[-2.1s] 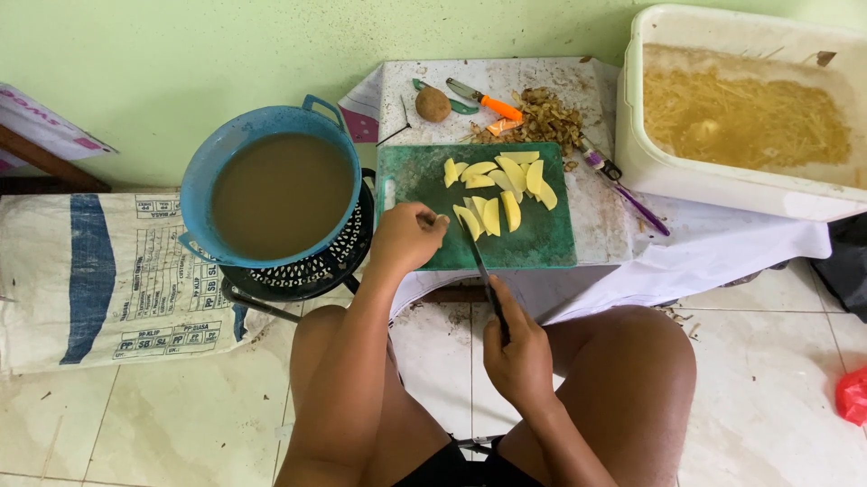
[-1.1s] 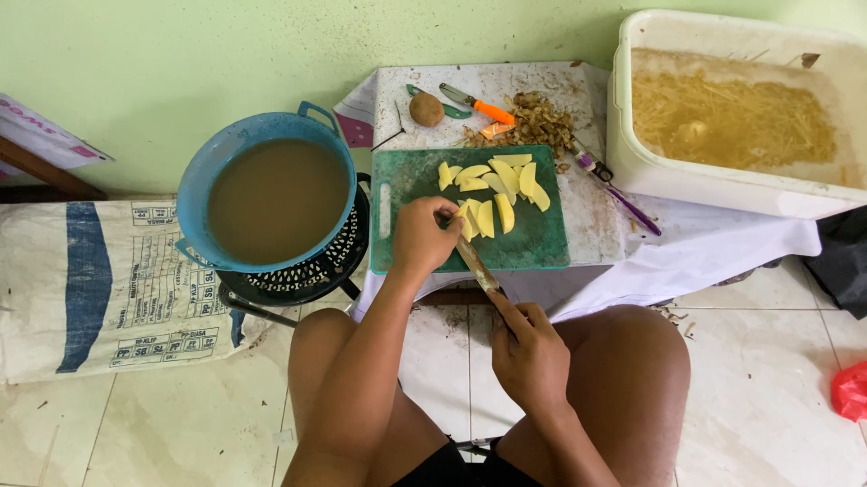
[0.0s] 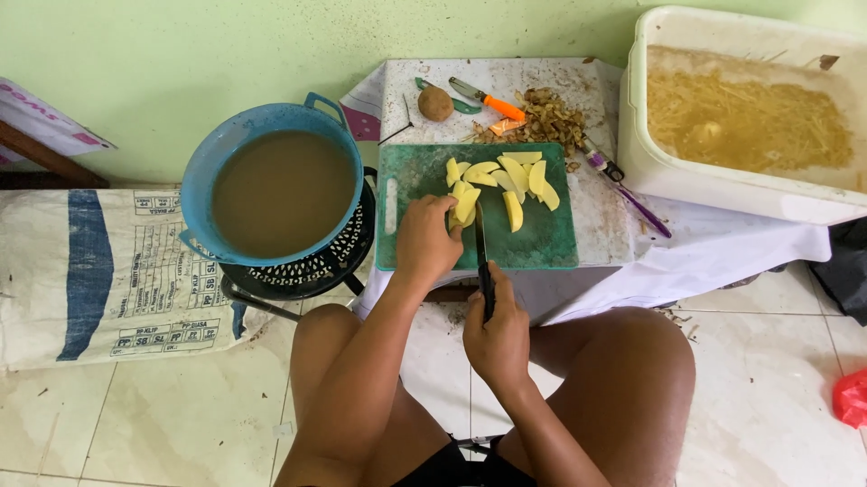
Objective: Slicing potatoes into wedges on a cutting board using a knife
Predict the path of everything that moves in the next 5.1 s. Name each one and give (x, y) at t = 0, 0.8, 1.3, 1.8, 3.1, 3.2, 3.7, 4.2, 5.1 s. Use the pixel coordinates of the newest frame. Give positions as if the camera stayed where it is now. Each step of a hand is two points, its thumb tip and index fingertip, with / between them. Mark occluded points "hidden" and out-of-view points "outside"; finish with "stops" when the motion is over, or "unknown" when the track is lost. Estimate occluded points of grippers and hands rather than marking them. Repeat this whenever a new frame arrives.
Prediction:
black-handled kitchen knife: (484, 265) (473, 264) (466, 238) (495, 251) (507, 260) (504, 260) (480, 259) (472, 265) (470, 258)
thick peeled potato wedge: (513, 211) (513, 211) (513, 211) (513, 211) (455, 211) (458, 211) (454, 219) stops
bunch of thin potato slices: (465, 204) (460, 198) (449, 166) (444, 158) (429, 163) stops
left hand: (456, 228)/(452, 206) (455, 220)/(450, 205) (446, 188)/(444, 169) (438, 175)/(438, 157) (452, 222)/(466, 207) (457, 225)/(469, 206) (445, 224)/(439, 211) (449, 225)/(441, 217) (448, 221)/(447, 225)
right hand: (487, 295)/(493, 264) (483, 297)/(481, 267) (476, 267)/(474, 237) (514, 282)/(508, 254) (520, 298)/(518, 264) (517, 301)/(516, 265) (489, 295)/(489, 263) (477, 300)/(478, 263) (474, 300)/(473, 258)

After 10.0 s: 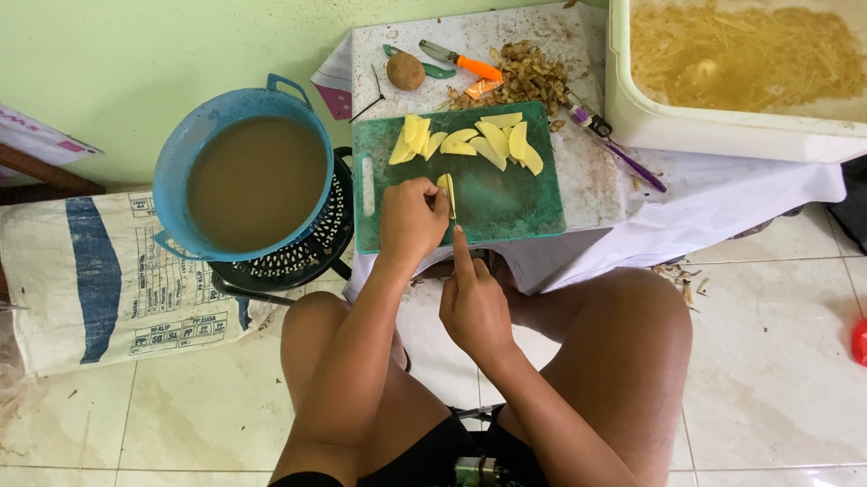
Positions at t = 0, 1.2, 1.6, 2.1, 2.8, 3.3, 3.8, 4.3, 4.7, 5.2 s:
black-handled kitchen knife: (458, 229) (465, 264) (465, 232) (478, 232) (470, 225) (471, 224) (468, 227) (459, 234) stops
thin half-moon potato slice: hidden hidden (455, 190) (468, 191) (469, 191) (471, 192) (486, 188) stops
right hand: (461, 279)/(460, 229) (468, 322)/(472, 267) (472, 275)/(469, 229) (485, 274)/(484, 228) (477, 265)/(471, 218) (478, 268)/(475, 222) (472, 276)/(469, 229) (464, 285)/(459, 233) stops

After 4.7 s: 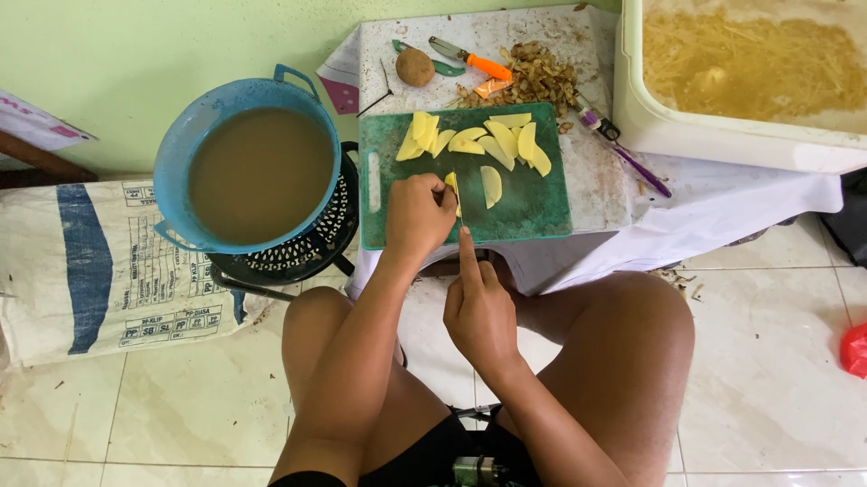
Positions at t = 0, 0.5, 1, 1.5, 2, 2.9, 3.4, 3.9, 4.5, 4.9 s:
black-handled kitchen knife: (465, 230) (465, 229) (465, 227) (465, 223) (465, 227) (468, 243) (463, 216) (466, 235) (472, 266) (471, 252)
right hand: (469, 280)/(464, 229) (470, 280)/(465, 230) (467, 278)/(466, 228) (468, 275)/(467, 225) (469, 279)/(467, 230) (471, 297)/(469, 247) (467, 264)/(467, 214) (467, 288)/(468, 237) (476, 325)/(479, 271) (475, 305)/(475, 254)

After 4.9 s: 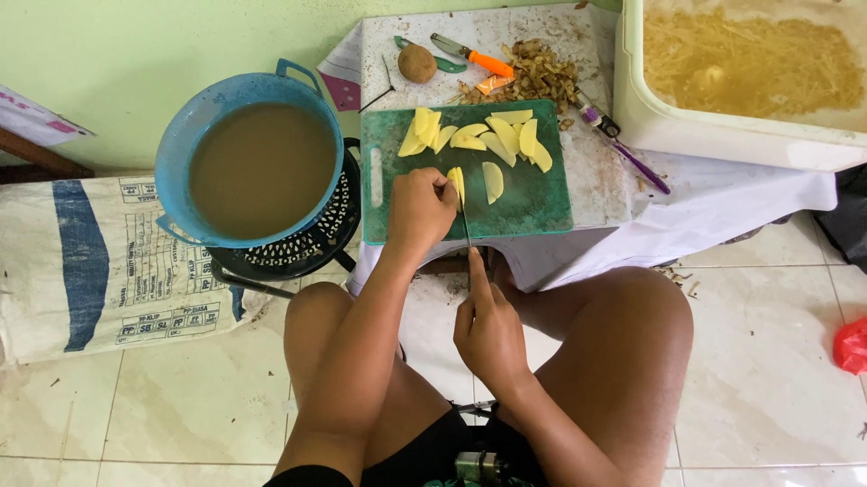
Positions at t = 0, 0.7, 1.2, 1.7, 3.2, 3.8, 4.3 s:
black-handled kitchen knife: (470, 248) (497, 232) (500, 247) (470, 227) (467, 225) (466, 212) (467, 222)
thin half-moon potato slice: (461, 184) (489, 179) stops
right hand: (475, 301)/(475, 250) (499, 272)/(501, 226) (511, 288)/(507, 243) (475, 278)/(474, 228) (468, 281)/(470, 227) (467, 271)/(469, 216) (470, 280)/(471, 226)

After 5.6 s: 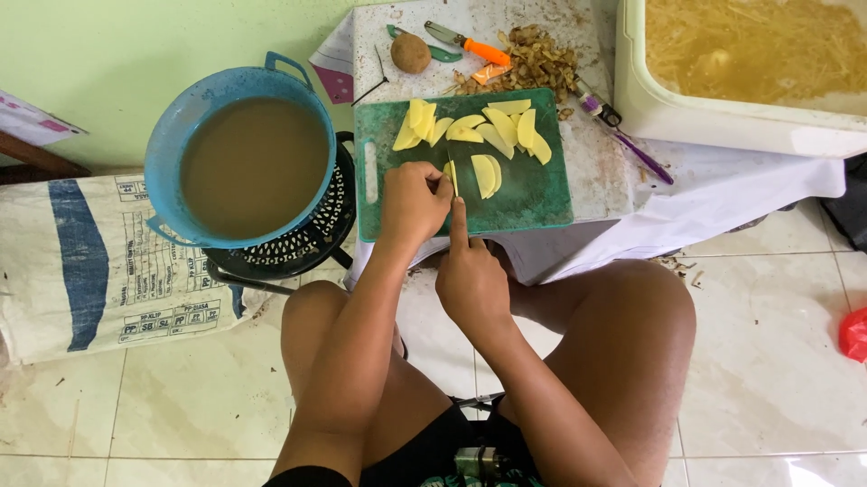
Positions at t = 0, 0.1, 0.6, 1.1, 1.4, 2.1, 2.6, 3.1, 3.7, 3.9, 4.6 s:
black-handled kitchen knife: (458, 202) (457, 199) (462, 239) (466, 239) (460, 211) (499, 229) (508, 253) (478, 217) (462, 219) stops
thin half-moon potato slice: hidden hidden hidden hidden (455, 175) (480, 166) (480, 175) stops
right hand: (456, 258)/(463, 203) (457, 256)/(462, 202) (468, 303)/(468, 242) (472, 301)/(471, 242) (461, 267)/(465, 212) (508, 268)/(503, 223) (530, 283)/(517, 239) (482, 268)/(481, 219) (464, 273)/(464, 219) stops

